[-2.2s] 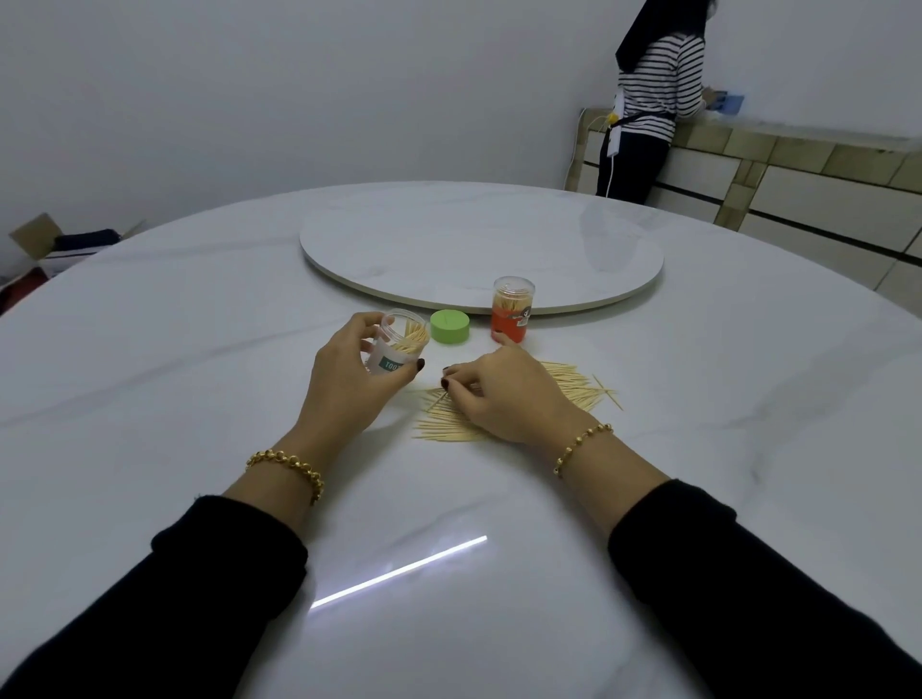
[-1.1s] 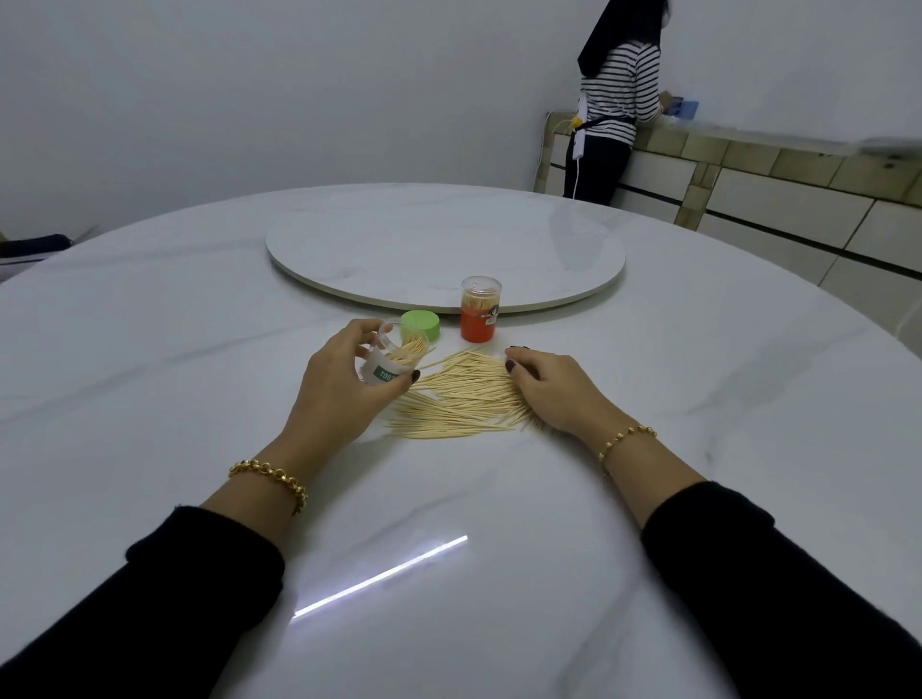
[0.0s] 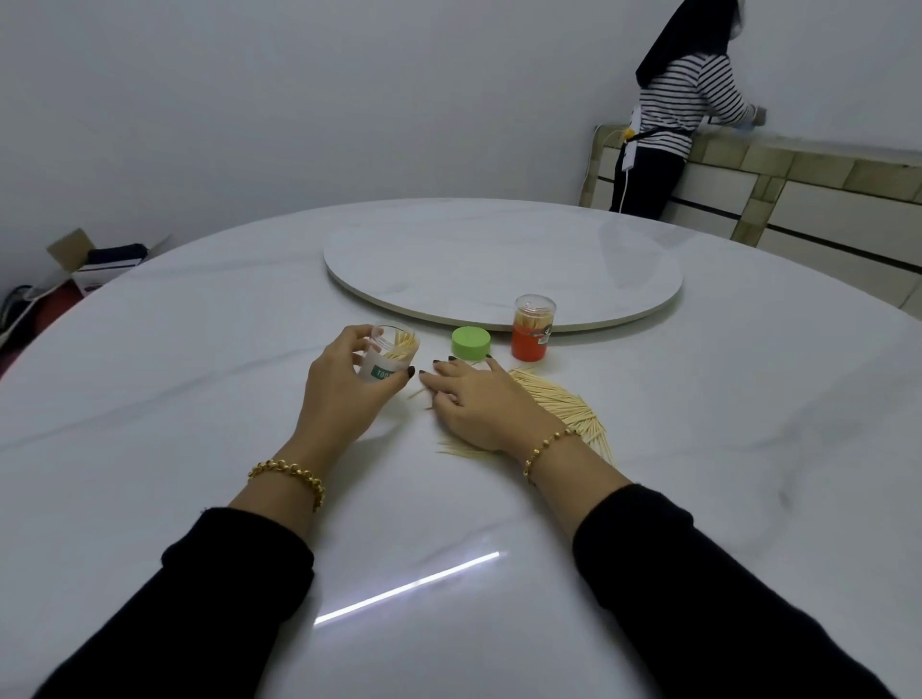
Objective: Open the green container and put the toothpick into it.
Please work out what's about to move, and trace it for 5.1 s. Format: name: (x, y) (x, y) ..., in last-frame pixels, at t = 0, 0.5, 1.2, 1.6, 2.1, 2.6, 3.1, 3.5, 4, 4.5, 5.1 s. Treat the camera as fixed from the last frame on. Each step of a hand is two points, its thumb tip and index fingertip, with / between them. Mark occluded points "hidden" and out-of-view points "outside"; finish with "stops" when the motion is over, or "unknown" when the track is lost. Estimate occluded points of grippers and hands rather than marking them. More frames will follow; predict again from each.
clear toothpick container with white and green label: (388, 356) (410, 359) (437, 372) (441, 375) (463, 387) (465, 386) (463, 385) (457, 386) (462, 383) (481, 394) (493, 406)
small bunch of wooden toothpicks: hidden hidden (506, 383) (538, 356) (531, 305) (496, 334) (486, 373) hidden hidden hidden hidden
left hand: (410, 367)/(384, 331) (433, 376)/(410, 336) (459, 390)/(435, 344) (463, 393)/(441, 345) (488, 405)/(465, 352) (489, 403)/(464, 355) (485, 401)/(462, 353) (486, 402)/(465, 356) (489, 400)/(466, 351) (505, 416)/(487, 358) (519, 431)/(505, 372)
right hand: (439, 390)/(419, 377) (496, 380)/(484, 387) (520, 382)/(508, 381) (533, 338)/(516, 343) (536, 291)/(521, 291) (498, 324)/(482, 327) (518, 324)/(491, 318) (481, 342)/(476, 311) (519, 369)/(486, 352) (529, 377)/(504, 386) (566, 402)/(531, 391)

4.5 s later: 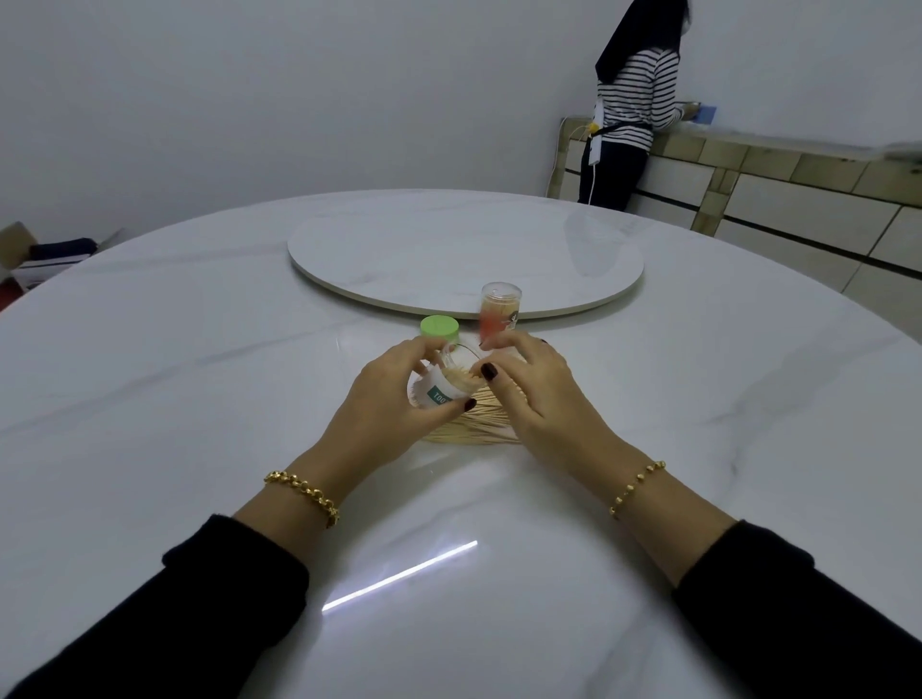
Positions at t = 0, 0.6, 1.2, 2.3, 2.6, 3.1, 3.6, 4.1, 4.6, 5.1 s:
clear toothpick container with white and green label: (448, 379) (461, 390) (466, 395) (452, 383) (455, 385) (450, 379) (445, 381) (432, 371) stops
small bunch of wooden toothpicks: hidden hidden hidden (519, 353) (520, 313) (472, 364) hidden hidden hidden hidden
left hand: (472, 400)/(454, 343) (486, 414)/(471, 356) (490, 419)/(475, 362) (476, 403)/(453, 349) (480, 406)/(458, 350) (476, 395)/(452, 346) (471, 395)/(450, 345) (457, 389)/(434, 343) stops
right hand: (494, 360)/(472, 370) (530, 383)/(497, 374) (571, 423)/(548, 403) (536, 359)/(518, 362) (522, 323)/(507, 326) (480, 318)/(472, 311) (465, 343)/(446, 317) (522, 350)/(501, 337) (515, 360)/(501, 359) (502, 373)/(494, 377)

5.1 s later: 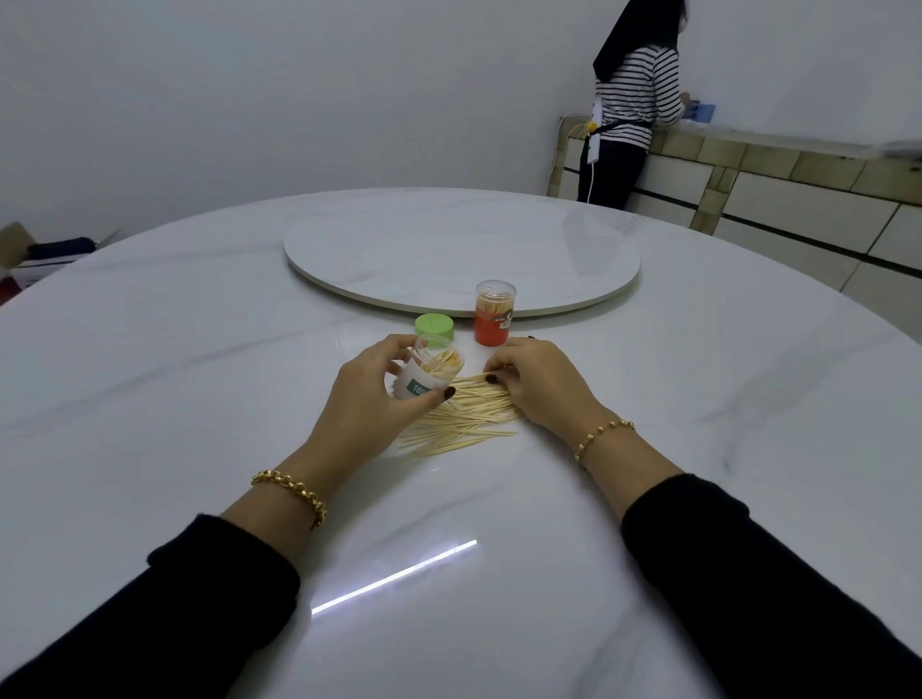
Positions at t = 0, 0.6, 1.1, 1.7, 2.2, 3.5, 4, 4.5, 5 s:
small bunch of wooden toothpicks: (493, 373) (490, 340) (485, 290) (453, 344) (452, 351) (437, 342) hidden hidden hidden
right hand: (496, 371)/(489, 375) (499, 343)/(491, 344) (480, 293)/(470, 293) (452, 330)/(439, 327) (477, 319)/(460, 288) (458, 340)/(444, 295) (458, 336)/(429, 334) (464, 330)/(444, 346) (470, 329)/(445, 352)

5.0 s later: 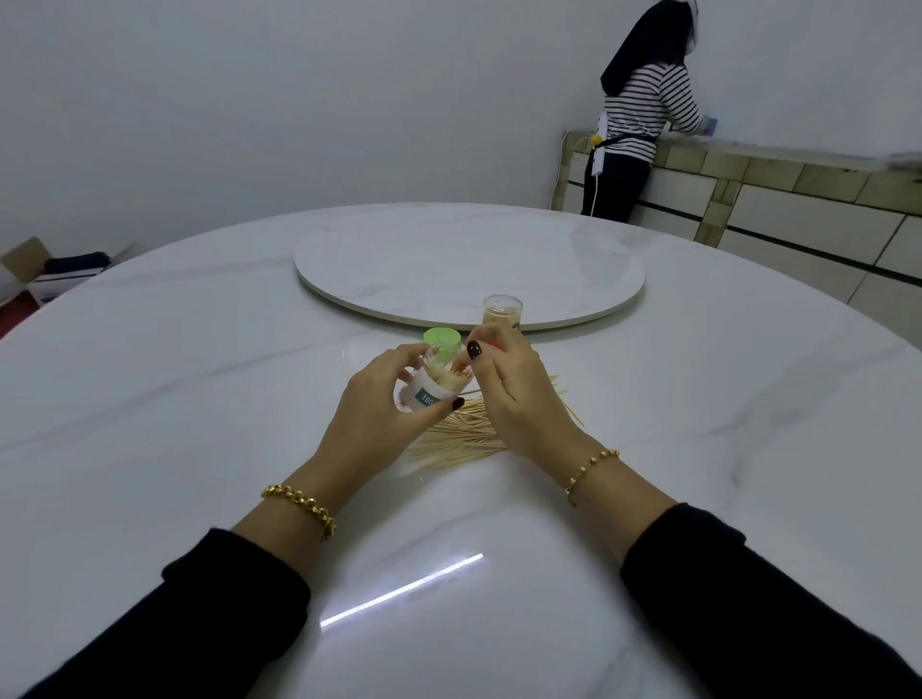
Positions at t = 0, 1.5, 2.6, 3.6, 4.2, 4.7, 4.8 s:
small bunch of wooden toothpicks: hidden hidden (511, 366) (471, 355) (445, 368) (447, 357) (447, 357)
right hand: (478, 344)/(453, 366) (545, 417)/(531, 391) (521, 368)/(509, 368) (508, 352)/(489, 347) (487, 383)/(444, 351) (497, 348)/(475, 312) (485, 354)/(465, 321)

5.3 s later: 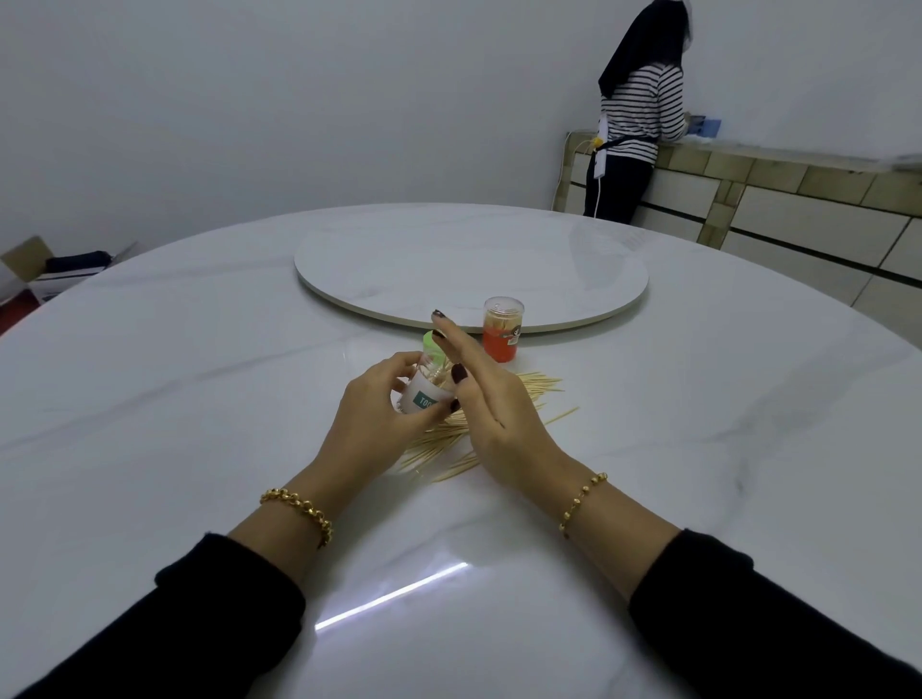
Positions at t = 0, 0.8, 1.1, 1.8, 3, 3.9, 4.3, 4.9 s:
small bunch of wooden toothpicks: hidden hidden hidden hidden hidden (503, 381) (499, 348) (464, 371)
right hand: (460, 374)/(437, 320) (476, 358)/(435, 341) (494, 350)/(452, 349) (476, 358)/(436, 379) (514, 393)/(491, 375) (515, 379)/(504, 383) (523, 353)/(509, 358) (491, 364)/(477, 362)

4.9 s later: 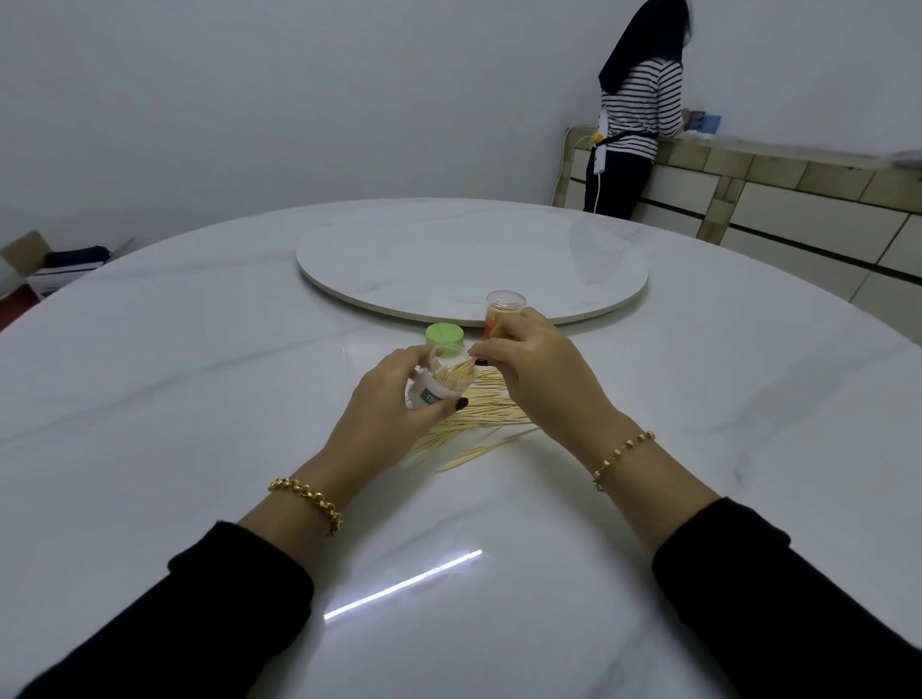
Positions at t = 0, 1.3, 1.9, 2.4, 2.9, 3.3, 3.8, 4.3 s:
small bunch of wooden toothpicks: hidden hidden hidden (494, 374) (510, 330) (487, 304) (474, 354) hidden
right hand: (494, 357)/(480, 354) (458, 362)/(436, 325) (505, 372)/(496, 370) (510, 368)/(499, 371) (516, 319)/(501, 325) (488, 302)/(476, 302) (482, 328)/(476, 312) (452, 351)/(437, 317)

